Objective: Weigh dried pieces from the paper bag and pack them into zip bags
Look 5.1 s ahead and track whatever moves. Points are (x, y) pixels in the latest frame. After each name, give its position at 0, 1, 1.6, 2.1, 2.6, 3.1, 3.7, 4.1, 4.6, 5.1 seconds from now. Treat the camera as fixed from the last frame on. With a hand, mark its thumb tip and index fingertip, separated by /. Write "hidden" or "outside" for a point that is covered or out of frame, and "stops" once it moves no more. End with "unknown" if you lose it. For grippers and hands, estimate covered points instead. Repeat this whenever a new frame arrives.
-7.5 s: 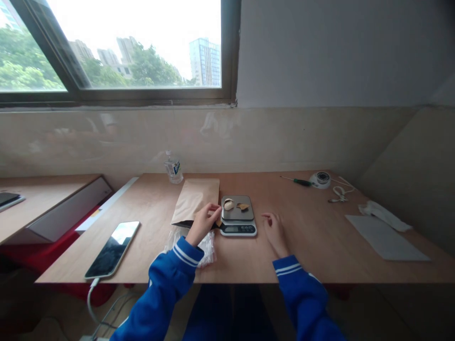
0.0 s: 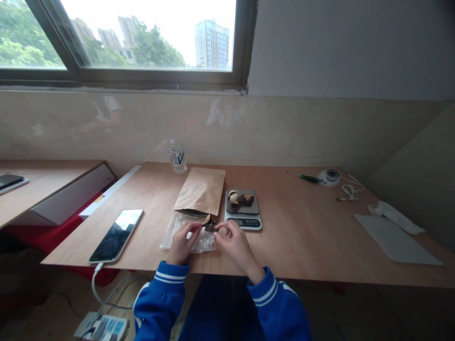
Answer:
pointed tan and dark dried peel: (208, 221) (208, 222) (208, 222) (210, 223) (210, 225) (213, 221) (242, 202) stops
small flat dark dried peel: (211, 228) (248, 210) (248, 210) (248, 210) (264, 215) (278, 214) stops
left hand: (200, 229)/(203, 226) (200, 230)/(203, 227) (201, 230)/(203, 228) (201, 231)/(204, 228) (202, 231)/(205, 230) (210, 229)/(212, 225) (241, 210)/(242, 203) (215, 230)/(218, 231) stops
right hand: (217, 234)/(216, 231) (281, 230)/(275, 228) (279, 230)/(274, 230) (278, 231)/(271, 229) (265, 222)/(260, 218) (284, 233)/(278, 232) stops

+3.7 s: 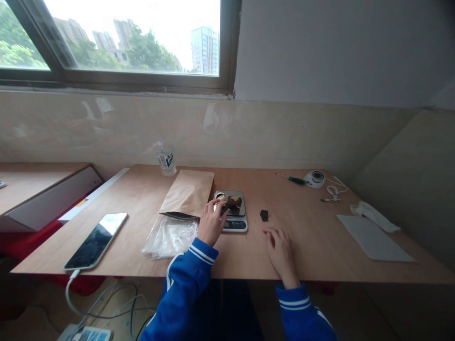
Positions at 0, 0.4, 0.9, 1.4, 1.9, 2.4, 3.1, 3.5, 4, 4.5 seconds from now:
clear zip bag: hidden hidden hidden hidden (172, 238) (175, 242) (207, 230) (216, 239) (208, 252) (203, 229)
left hand: (226, 212)/(227, 204) (199, 233)/(203, 233) (199, 234)/(204, 234) (199, 234)/(203, 234) (195, 235)/(193, 238) (188, 244)/(186, 253) (215, 251)/(217, 244) (216, 241)/(215, 251) (197, 230)/(194, 244) (192, 222)/(192, 234)
right hand: (269, 234)/(264, 233) (269, 235)/(263, 234) (269, 235)/(263, 234) (269, 235)/(263, 234) (270, 234)/(264, 234) (247, 247)/(240, 246) (218, 246)/(217, 246) (212, 254)/(218, 261) (237, 226)/(234, 220) (235, 215)/(228, 202)

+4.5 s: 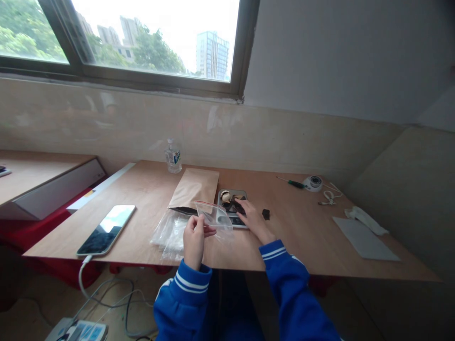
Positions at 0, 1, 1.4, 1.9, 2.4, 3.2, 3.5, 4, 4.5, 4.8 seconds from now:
clear zip bag: (214, 222) (218, 233) (219, 231) (218, 229) (217, 232) (217, 234) (217, 234) (218, 234) (215, 236) (215, 236)
left hand: (205, 214)/(204, 225) (203, 221)/(205, 234) (206, 220)/(206, 234) (205, 220)/(206, 233) (203, 220)/(204, 233) (204, 220)/(205, 234) (203, 220)/(203, 234) (204, 220)/(204, 234) (200, 220)/(200, 235) (200, 220)/(200, 234)
right hand: (240, 212)/(234, 200) (234, 204)/(228, 203) (227, 212)/(224, 206) (229, 195)/(229, 189) (238, 204)/(234, 199) (230, 197)/(226, 201) (239, 203)/(236, 196) (235, 190)/(235, 191) (225, 201)/(222, 192) (227, 201)/(227, 196)

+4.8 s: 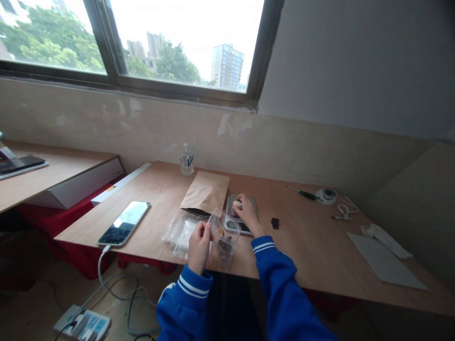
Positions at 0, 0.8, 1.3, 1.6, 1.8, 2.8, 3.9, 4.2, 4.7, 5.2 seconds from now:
clear zip bag: (225, 239) (220, 237) (232, 231) (243, 240) (243, 241) (246, 247) (242, 249) (244, 249) (242, 251) (240, 250)
pale round dried peel: (237, 205) (219, 228) (222, 228) (231, 240) (232, 241) (236, 243) (232, 245) (233, 244) (231, 247) (229, 247)
left hand: (211, 221)/(210, 235) (207, 222)/(206, 232) (217, 224)/(217, 229) (226, 227)/(230, 224) (231, 229)/(235, 229) (227, 229)/(227, 229) (229, 232)/(228, 233) (232, 232)/(232, 233) (233, 238)/(232, 237) (230, 238)/(229, 236)
right hand: (236, 205)/(236, 200) (237, 223)/(238, 213) (251, 226)/(244, 222) (268, 231)/(259, 229) (265, 234)/(258, 231) (277, 242)/(275, 240) (266, 242)/(264, 240) (267, 241)/(264, 241) (259, 243)/(257, 242) (259, 242)/(257, 241)

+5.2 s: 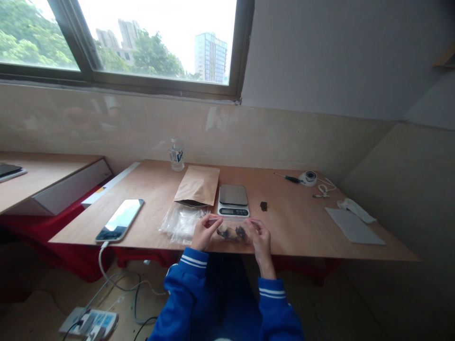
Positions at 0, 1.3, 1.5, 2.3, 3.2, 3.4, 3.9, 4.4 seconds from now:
clear zip bag: (232, 232) (231, 237) (230, 237) (227, 238) (274, 234) (286, 222) stops
pale round dried peel: (222, 230) hidden hidden hidden (263, 233) (278, 220) hidden hidden
small flat dark dried peel: (264, 206) (264, 206) (264, 206) (264, 206) (264, 206) (264, 206) (264, 205) (246, 190)
left hand: (222, 221)/(221, 221) (229, 227)/(229, 226) (227, 226)/(228, 224) (229, 223)/(229, 222) (210, 212)/(216, 219) (208, 211)/(214, 219) (207, 214)/(212, 222) (205, 215)/(209, 222)
right hand: (247, 222)/(246, 222) (238, 228)/(237, 227) (237, 226)/(236, 226) (233, 222)/(231, 225) (297, 215)/(289, 221) (303, 207)/(311, 209) (264, 207)/(266, 203) (247, 191)/(246, 190)

